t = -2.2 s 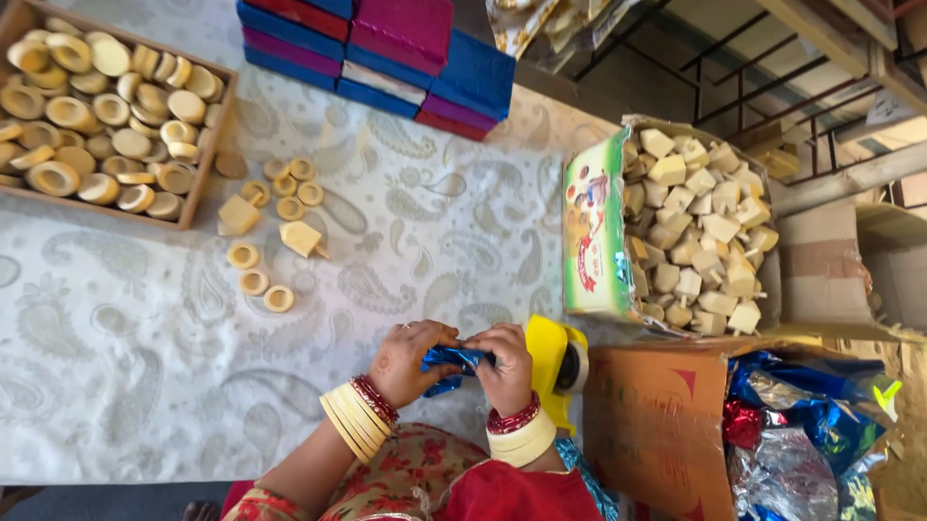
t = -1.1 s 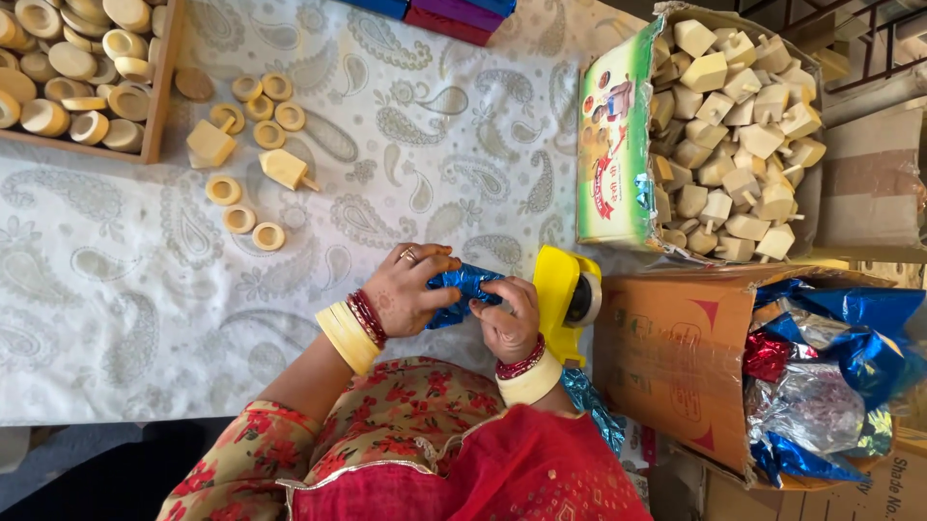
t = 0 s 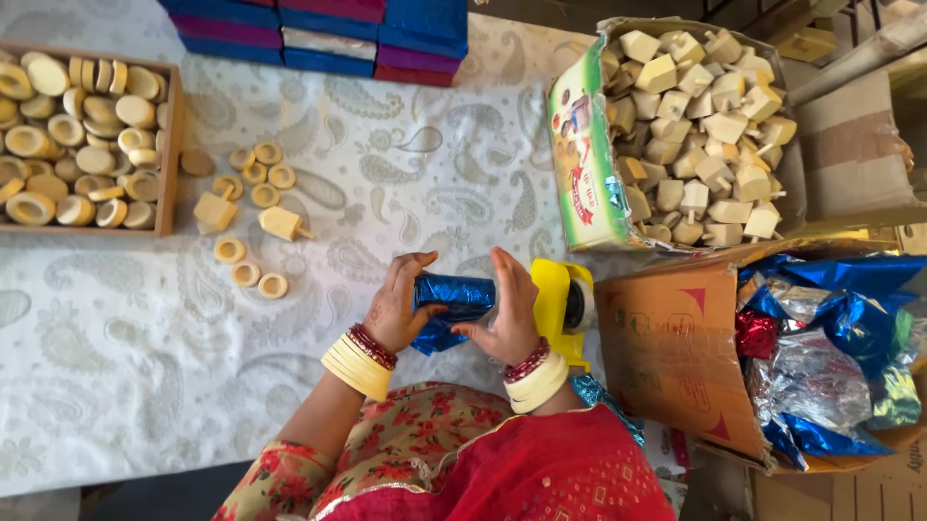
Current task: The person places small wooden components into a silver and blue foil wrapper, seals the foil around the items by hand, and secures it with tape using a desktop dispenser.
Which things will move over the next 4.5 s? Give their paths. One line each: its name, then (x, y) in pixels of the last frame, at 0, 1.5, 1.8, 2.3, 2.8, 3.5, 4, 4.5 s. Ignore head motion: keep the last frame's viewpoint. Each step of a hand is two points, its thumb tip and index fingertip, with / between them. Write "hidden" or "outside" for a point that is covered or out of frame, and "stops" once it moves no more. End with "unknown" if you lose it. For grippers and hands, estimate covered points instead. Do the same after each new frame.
small box in blue foil wrapper: (453, 304) (447, 304) (450, 299) (438, 305) (433, 300) (427, 300) (424, 295) (432, 293)
left hand: (443, 309)/(432, 253) (427, 328)/(423, 279) (418, 325)/(426, 299) (407, 320)/(401, 265) (414, 313)/(413, 277) (419, 302)/(408, 287) (420, 304)/(407, 281) (428, 308)/(430, 254)
right hand: (449, 326)/(496, 251) (461, 325)/(457, 276) (463, 316)/(458, 278) (449, 326)/(448, 282) (438, 308)/(437, 278) (487, 280)/(475, 259) (454, 305)/(442, 272) (440, 310)/(431, 277)

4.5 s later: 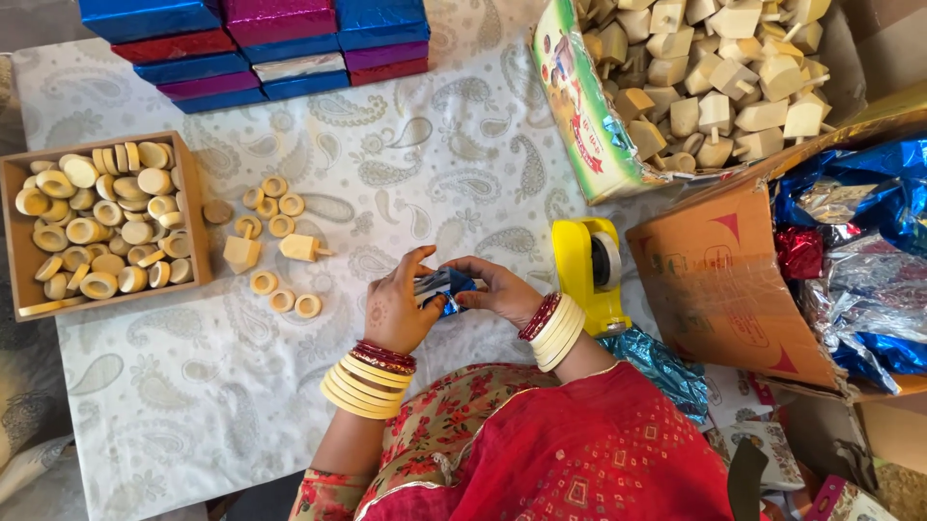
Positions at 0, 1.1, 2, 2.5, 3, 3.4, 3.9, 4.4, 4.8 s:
small box in blue foil wrapper: (445, 287) (449, 291) (448, 290) (445, 295) (430, 302) (435, 302) (442, 309) stops
left hand: (443, 302)/(432, 249) (441, 297)/(433, 252) (439, 295)/(434, 260) (437, 289)/(433, 265) (361, 293)/(361, 266) (416, 320)/(411, 282) (419, 317)/(423, 307) (428, 340)/(426, 312) (420, 327)/(418, 299)
right hand: (456, 301)/(444, 270) (490, 277)/(489, 276) (486, 278)/(488, 276) (458, 304)/(447, 266) (458, 304)/(442, 279) (459, 307)/(443, 277) (464, 312)/(449, 300) (464, 313)/(456, 306) (458, 311)/(438, 270)

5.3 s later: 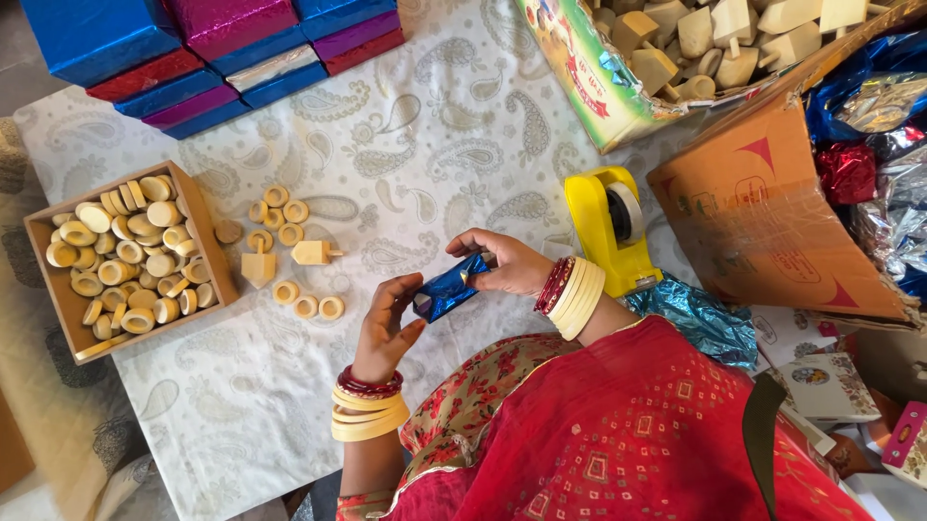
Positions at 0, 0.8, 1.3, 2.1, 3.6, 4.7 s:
left hand: (423, 326)/(415, 280) (429, 307)/(427, 290) (427, 310)/(429, 299) (433, 313)/(428, 302) (450, 300)/(436, 290) (449, 297)/(444, 276)
right hand: (470, 286)/(450, 252) (474, 287)/(457, 261) (480, 291)/(475, 278) (482, 300)/(474, 286) (504, 293)/(497, 263) (483, 277)/(476, 272)

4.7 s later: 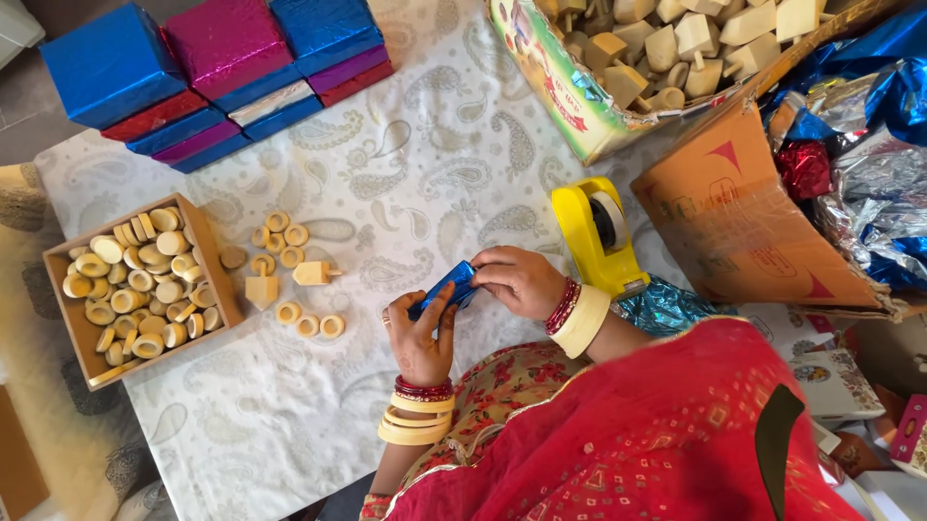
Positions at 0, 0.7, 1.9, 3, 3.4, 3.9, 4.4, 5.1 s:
small box in blue foil wrapper: (445, 291) (451, 290) (445, 289) (464, 297) (456, 298) (441, 289) (444, 292) (436, 298)
piece of clear tape: hidden hidden (643, 295) (506, 288) (493, 290) hidden hidden hidden
left hand: (452, 307)/(446, 287) (453, 307)/(455, 293) (450, 307)/(451, 295) (465, 323)/(476, 299) (457, 321)/(464, 301) (446, 310)/(447, 296) (447, 307)/(418, 289) (448, 312)/(385, 295)
right hand: (484, 286)/(476, 281) (598, 256)/(587, 247) (650, 300)/(668, 286) (509, 291)/(522, 263) (497, 293)/(509, 270) (474, 286)/(473, 238) (485, 276)/(486, 265) (481, 287)/(470, 245)

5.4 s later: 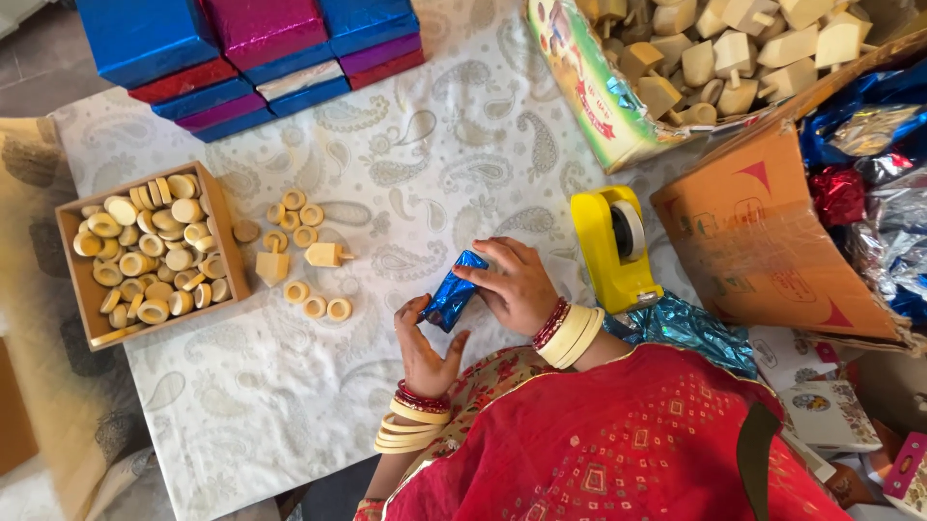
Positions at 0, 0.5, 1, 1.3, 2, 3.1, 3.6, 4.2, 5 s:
small box in blue foil wrapper: (455, 291) (459, 276) (475, 294) (479, 293) (466, 289) (455, 293) (446, 288) (492, 271) (500, 293)
left hand: (464, 331)/(421, 298) (463, 312)/(439, 294) (461, 317)/(453, 302) (483, 339)/(466, 305) (467, 331)/(451, 317) (469, 340)/(471, 336) (467, 327)/(466, 320) (485, 294)/(504, 293) (513, 306)/(496, 266)
right hand: (478, 289)/(454, 269) (475, 298)/(452, 275) (479, 305)/(479, 301) (503, 326)/(513, 306) (476, 322)/(484, 281) (477, 323)/(472, 288) (491, 324)/(467, 291) (512, 330)/(505, 295) (509, 290)/(516, 273)

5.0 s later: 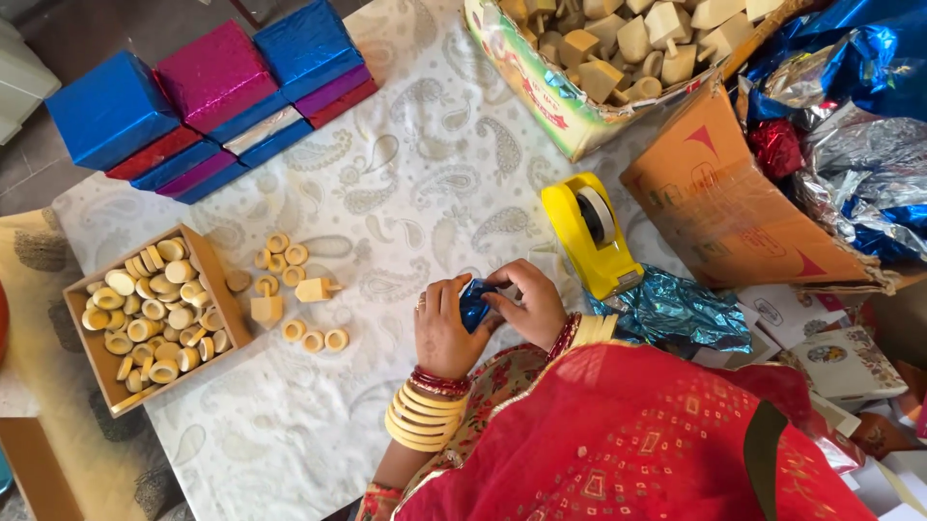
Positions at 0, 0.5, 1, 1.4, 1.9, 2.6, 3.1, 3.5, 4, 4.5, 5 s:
piece of clear tape: hidden hidden hidden hidden hidden hidden hidden (611, 254) (615, 263) (614, 291) (550, 298)
left hand: (491, 313)/(467, 278) (482, 311)/(472, 289) (480, 310)/(474, 302) (478, 307)/(472, 302) (469, 302)/(465, 288) (472, 285)/(466, 280) (454, 261)/(451, 255) (456, 266)/(453, 265) (454, 268)/(450, 266) (456, 272)/(453, 269) (466, 278)/(462, 276)
right hand: (485, 299)/(490, 280) (496, 298)/(489, 290) (491, 291)/(493, 278) (490, 296)/(490, 285) (495, 293)/(486, 283) (517, 273)/(510, 250) (634, 269)/(630, 258) (619, 262)/(623, 261) (626, 263)/(628, 262) (624, 291)/(634, 281) (554, 318)/(566, 305)

